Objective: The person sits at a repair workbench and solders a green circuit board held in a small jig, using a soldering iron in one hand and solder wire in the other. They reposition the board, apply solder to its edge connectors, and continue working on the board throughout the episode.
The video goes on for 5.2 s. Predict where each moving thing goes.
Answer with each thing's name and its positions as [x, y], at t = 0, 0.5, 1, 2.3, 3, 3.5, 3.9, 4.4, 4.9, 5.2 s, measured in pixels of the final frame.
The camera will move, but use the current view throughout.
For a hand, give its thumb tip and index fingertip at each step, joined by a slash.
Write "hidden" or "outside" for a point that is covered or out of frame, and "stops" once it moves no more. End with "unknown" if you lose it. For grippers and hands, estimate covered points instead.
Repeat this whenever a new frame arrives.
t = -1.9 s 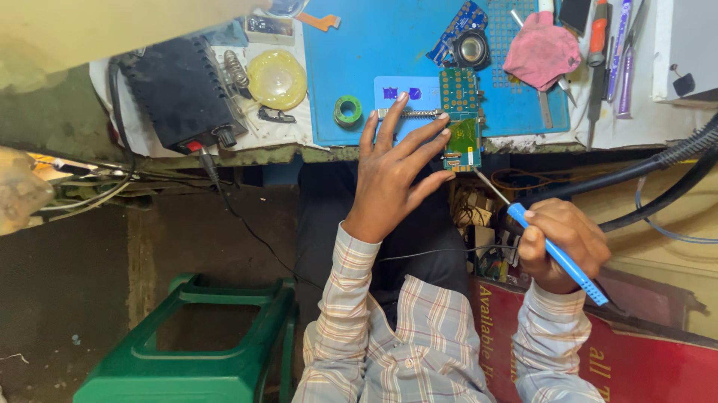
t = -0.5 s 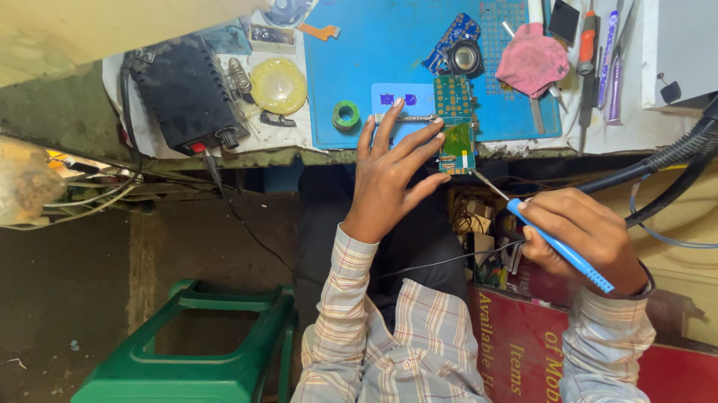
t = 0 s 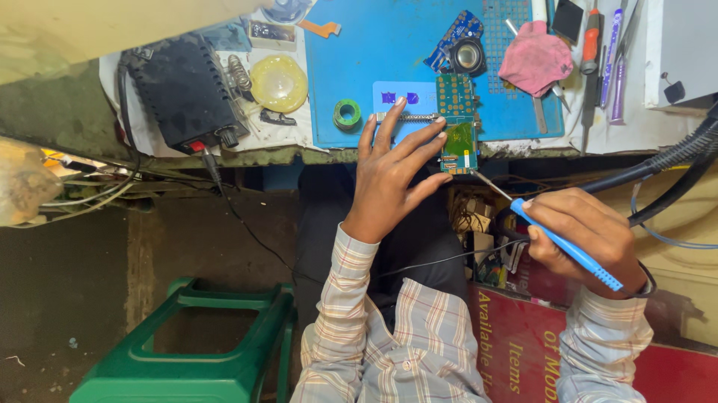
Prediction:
blue soldering iron: [552, 234] [575, 193] [579, 194] [573, 216] [535, 229] [548, 234] [551, 236] [535, 242] [574, 240] [555, 237]
right hand: [533, 221]/[533, 206] [549, 188]/[546, 179] [559, 185]/[548, 184] [561, 203]/[547, 198] [526, 218]/[533, 202] [536, 227]/[536, 208] [538, 227]/[538, 208] [514, 228]/[524, 213] [547, 222]/[555, 214] [537, 224]/[543, 210]

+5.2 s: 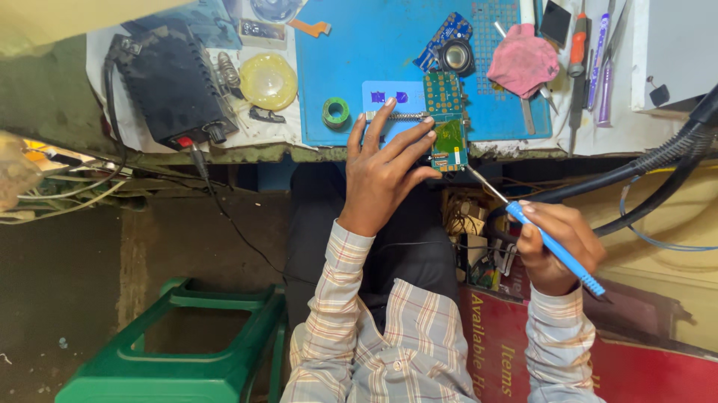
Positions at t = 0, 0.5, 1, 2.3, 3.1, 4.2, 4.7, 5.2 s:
blue soldering iron: [542, 236] [529, 229] [537, 238] [513, 245] [515, 249] [542, 268] [542, 261] [534, 130]
left hand: [438, 175]/[432, 134] [437, 176]/[431, 135] [438, 177]/[429, 137] [437, 177]/[428, 139] [434, 177]/[425, 135] [406, 173]/[366, 119] [393, 156]/[381, 114] [384, 125]/[386, 113]
right hand: [524, 223]/[530, 209] [507, 218]/[515, 203] [518, 222]/[523, 210] [496, 228]/[502, 217] [500, 242]/[507, 227] [543, 264]/[540, 247] [544, 257]/[540, 240] [533, 145]/[541, 116]

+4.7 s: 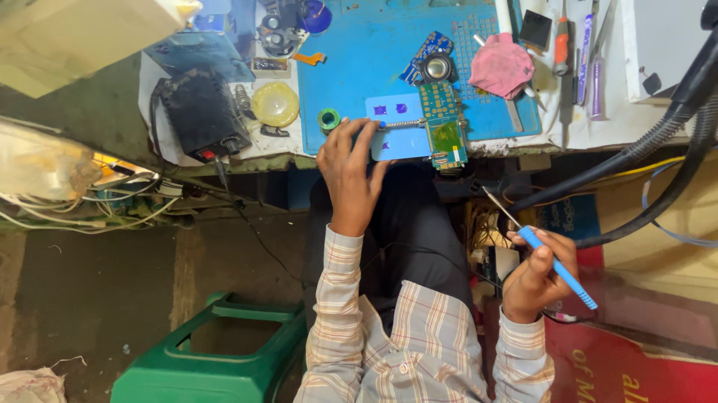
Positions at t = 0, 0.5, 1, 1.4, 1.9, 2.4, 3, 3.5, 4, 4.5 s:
blue soldering iron: [545, 254] [514, 123] [487, 78] [483, 75] [486, 79] [479, 77] [483, 76] [485, 78] [482, 89] [475, 92]
left hand: [390, 160]/[374, 122] [378, 132]/[379, 121] [386, 130]/[386, 127] [391, 126]/[390, 123] [384, 131]/[388, 114] [392, 128]/[394, 116] [399, 126]/[394, 123] [379, 134]/[391, 103] [376, 137]/[373, 120] [382, 135]/[378, 129]
right hand: [545, 250]/[543, 235] [513, 137]/[520, 110] [489, 87]/[482, 62] [486, 84]/[478, 58] [487, 85]/[479, 61] [480, 84]/[471, 62] [481, 75]/[475, 52] [482, 78]/[475, 56] [488, 81]/[475, 65] [478, 90]/[465, 78]

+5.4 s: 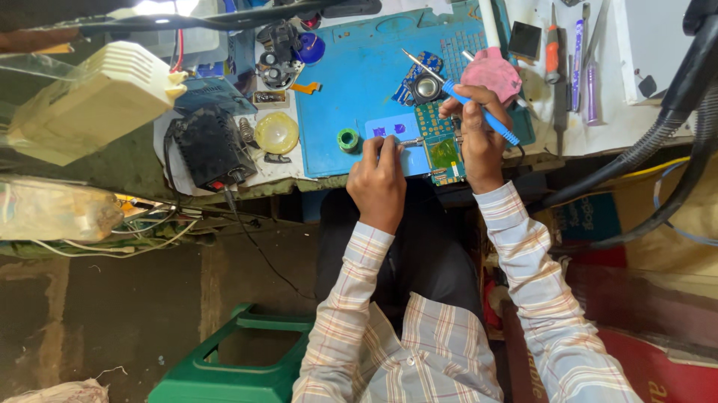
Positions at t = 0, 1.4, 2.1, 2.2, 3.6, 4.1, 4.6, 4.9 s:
blue soldering iron: [466, 101] [465, 108] [467, 108] [466, 109] [463, 114] [459, 114] [455, 117] [445, 121]
left hand: [398, 146]/[391, 137] [372, 170]/[366, 152] [377, 155]/[370, 139] [378, 154]/[371, 145] [384, 156]/[380, 142] [375, 160]/[369, 146] [392, 155]/[390, 146] [392, 154]/[388, 145]
right hand: [470, 100]/[457, 88] [467, 107]/[454, 97] [469, 108]/[456, 98] [469, 107]/[456, 97] [464, 111]/[450, 103] [462, 114]/[448, 106] [458, 118]/[443, 109] [436, 128]/[428, 113]

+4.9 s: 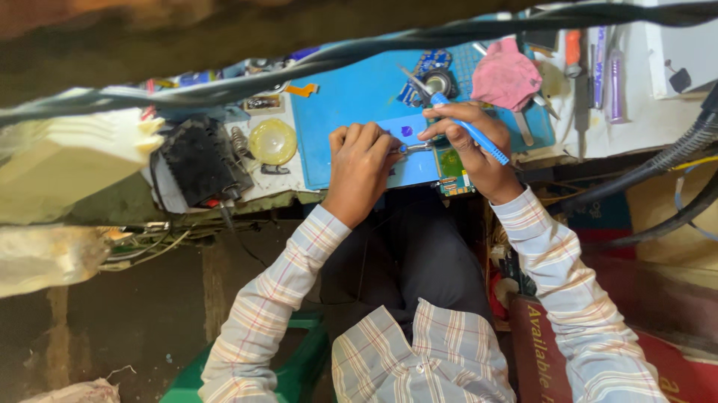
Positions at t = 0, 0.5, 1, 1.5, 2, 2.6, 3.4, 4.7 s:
blue soldering iron: [458, 121] [432, 131] [423, 129] [425, 138] [417, 134] [549, 212] [556, 255] [543, 263]
left hand: [399, 156]/[394, 147] [404, 152]/[395, 147] [403, 150]/[394, 146] [404, 149]/[394, 147] [405, 147]/[395, 143] [408, 157]/[397, 138] [457, 199]/[428, 141] [453, 204]/[426, 143]
right hand: [449, 130]/[438, 113] [417, 149]/[415, 132] [406, 152]/[409, 135] [406, 149]/[414, 139] [405, 151]/[411, 137] [543, 224]/[549, 184] [532, 236]/[545, 229] [514, 245]/[520, 233]

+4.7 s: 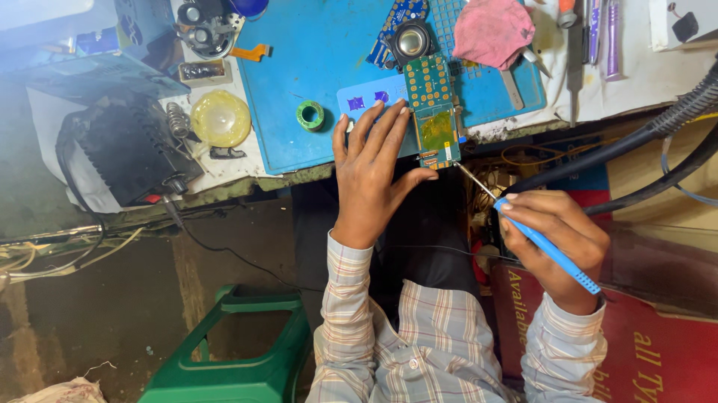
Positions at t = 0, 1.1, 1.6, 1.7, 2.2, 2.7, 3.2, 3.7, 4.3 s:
blue soldering iron: [534, 235] [560, 222] [492, 159] [489, 158] [495, 145] [500, 141] [494, 138] [498, 136] [492, 142]
light blue board holder jig with spring: [378, 112] [378, 112] [378, 112] [378, 112] [378, 112] [399, 131] [390, 129] stops
left hand: [436, 176]/[404, 108] [436, 179]/[407, 108] [439, 80]/[434, 44] [441, 69]/[434, 48] [435, 70]/[430, 59] [423, 67]/[418, 59] [431, 74]/[416, 52] [430, 77]/[415, 54] [430, 74]/[412, 59]
right hand: [503, 217]/[510, 204] [535, 218]/[546, 198] [436, 189]/[484, 150] [437, 181]/[481, 144] [439, 170]/[484, 131] [449, 160]/[481, 119] [452, 163]/[473, 121] [455, 159]/[474, 122] [447, 166]/[472, 128]

